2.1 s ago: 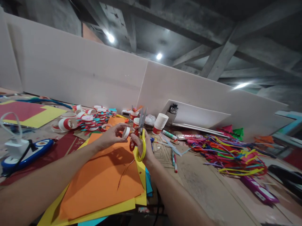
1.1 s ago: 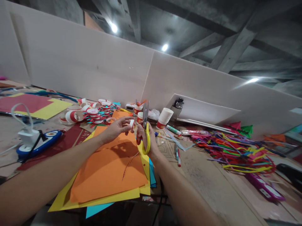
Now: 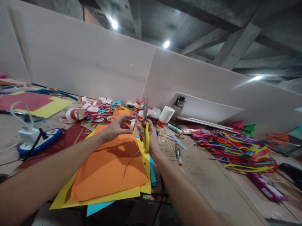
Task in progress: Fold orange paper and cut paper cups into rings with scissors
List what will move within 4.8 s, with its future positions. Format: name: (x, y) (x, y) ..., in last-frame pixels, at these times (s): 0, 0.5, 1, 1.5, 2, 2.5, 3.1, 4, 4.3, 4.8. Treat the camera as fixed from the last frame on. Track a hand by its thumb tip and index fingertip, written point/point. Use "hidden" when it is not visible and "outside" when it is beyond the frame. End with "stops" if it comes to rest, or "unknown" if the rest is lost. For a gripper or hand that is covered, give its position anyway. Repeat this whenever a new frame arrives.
scissors with yellow and red handles: (145, 127) (147, 127) (145, 129) (125, 149) stops
round white paper cup base: (133, 124) (130, 120) (120, 109) (108, 118) (102, 130) stops
wide red and white paper cup ring: (125, 118) (125, 118) (125, 118) (125, 118) (125, 120) (127, 119) (129, 120) (131, 121) stops
left hand: (133, 131)/(136, 119) (125, 115)/(135, 119) (119, 108)/(120, 108) (109, 123)/(108, 118) (111, 122)/(108, 121) (118, 117)/(116, 116) (123, 115)/(125, 117) (127, 117)/(128, 120) (129, 122)/(129, 123) (127, 119)/(128, 121)
right hand: (135, 126)/(140, 122) (141, 121)/(143, 125) (137, 128)/(140, 128) (128, 154)/(125, 149) (129, 122)/(127, 118) (130, 123)/(127, 121) (130, 124)/(132, 123) (135, 123)/(135, 121) (136, 124)/(139, 123) (134, 124)/(135, 120)

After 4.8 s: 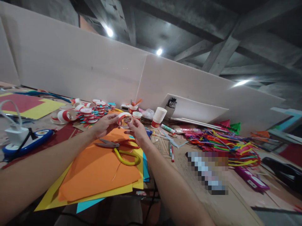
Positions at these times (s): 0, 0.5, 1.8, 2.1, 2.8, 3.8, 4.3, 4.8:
wide red and white paper cup ring: (125, 120) (135, 117) (124, 130) (124, 129) (140, 119) (153, 132) (160, 140) (160, 140)
narrow red paper cup ring: hidden (105, 121) (107, 121) (109, 115) (114, 114) (119, 119) (124, 123) (126, 124)
left hand: (120, 117)/(122, 120) (90, 94)/(91, 96) (108, 123)/(108, 125) (113, 116)/(110, 117) (115, 114)/(113, 114) (123, 124)/(124, 119) (119, 114)/(127, 125) (125, 121)/(125, 119)
right hand: (127, 122)/(129, 119) (138, 114)/(139, 119) (126, 128)/(127, 129) (127, 127)/(128, 127) (140, 122)/(143, 119) (135, 127)/(137, 120) (126, 130)/(125, 128) (127, 128)/(128, 124)

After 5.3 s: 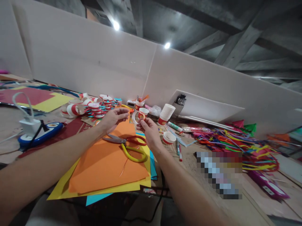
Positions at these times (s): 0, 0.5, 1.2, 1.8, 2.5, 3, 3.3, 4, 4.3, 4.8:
narrow red paper cup ring: (136, 117) (135, 118) (134, 120) (131, 112) (131, 112) (136, 117) stops
left hand: (130, 114)/(128, 111) (129, 118)/(129, 114) (133, 118)/(131, 121) (130, 115)/(127, 116) (131, 116)/(128, 117) (133, 122)/(132, 123) (133, 119)/(134, 122) (132, 120)/(132, 121) (129, 116)/(129, 118) (132, 120)/(133, 121)
right hand: (141, 120)/(140, 121) (139, 120)/(139, 122) (135, 129)/(133, 126) (135, 124)/(137, 142) (110, 222)/(111, 200) (133, 122)/(137, 114) (133, 124)/(136, 116) (138, 119)/(138, 117) (143, 118)/(141, 116) (142, 120)/(142, 120)

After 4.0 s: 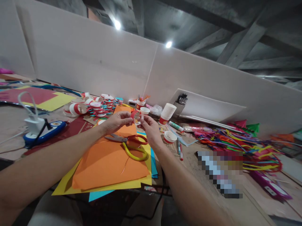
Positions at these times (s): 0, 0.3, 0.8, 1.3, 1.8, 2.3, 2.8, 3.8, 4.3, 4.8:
narrow red paper cup ring: (136, 117) (135, 115) (136, 116) (137, 116) (134, 114) (137, 121) (136, 127) (135, 130) (134, 123) (134, 126)
right hand: (139, 118)/(139, 116) (144, 117)/(142, 116) (143, 120)/(143, 120) (146, 122)/(145, 122) (143, 120)/(143, 117) (141, 120)/(141, 120) (139, 122)/(138, 123) (134, 130)/(136, 124) (137, 120)/(137, 120) (130, 126)/(136, 120)

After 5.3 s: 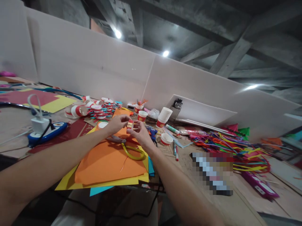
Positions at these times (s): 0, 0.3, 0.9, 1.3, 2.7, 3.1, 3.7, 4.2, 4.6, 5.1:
scissors with yellow and red handles: (127, 145) (127, 145) (127, 145) (129, 139) (137, 138) stops
narrow red paper cup ring: (130, 126) (125, 117) (120, 113) (122, 115) hidden hidden hidden (138, 124) (139, 127) (134, 118)
left hand: (131, 123)/(131, 122) (126, 115)/(125, 115) (123, 114)/(122, 113) (124, 108)/(121, 108) unknown
right hand: (127, 128)/(133, 122) (134, 126)/(136, 125) (128, 150)/(127, 140) (131, 144)/(129, 133) unknown

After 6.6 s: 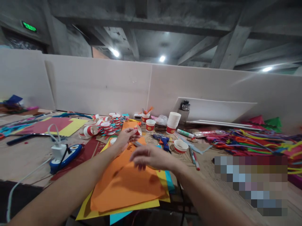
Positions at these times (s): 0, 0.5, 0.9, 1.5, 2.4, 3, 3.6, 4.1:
scissors with yellow and red handles: (142, 146) (146, 152) (151, 137) (153, 137) (158, 136) (152, 139) (151, 140) (151, 145)
narrow red paper cup ring: (138, 131) (128, 126) (134, 126) (148, 137) (149, 137) (136, 134) (134, 131) (134, 134)
left hand: (138, 130)/(136, 131) (131, 124)/(129, 125) (135, 127)/(134, 127) (148, 142)/(146, 141) (144, 135)/(143, 134) (141, 130)/(139, 131) (138, 130)/(136, 130) (134, 133)/(132, 132)
right hand: (135, 164)/(133, 167) (149, 154)/(147, 146) (150, 143)/(148, 130) unknown

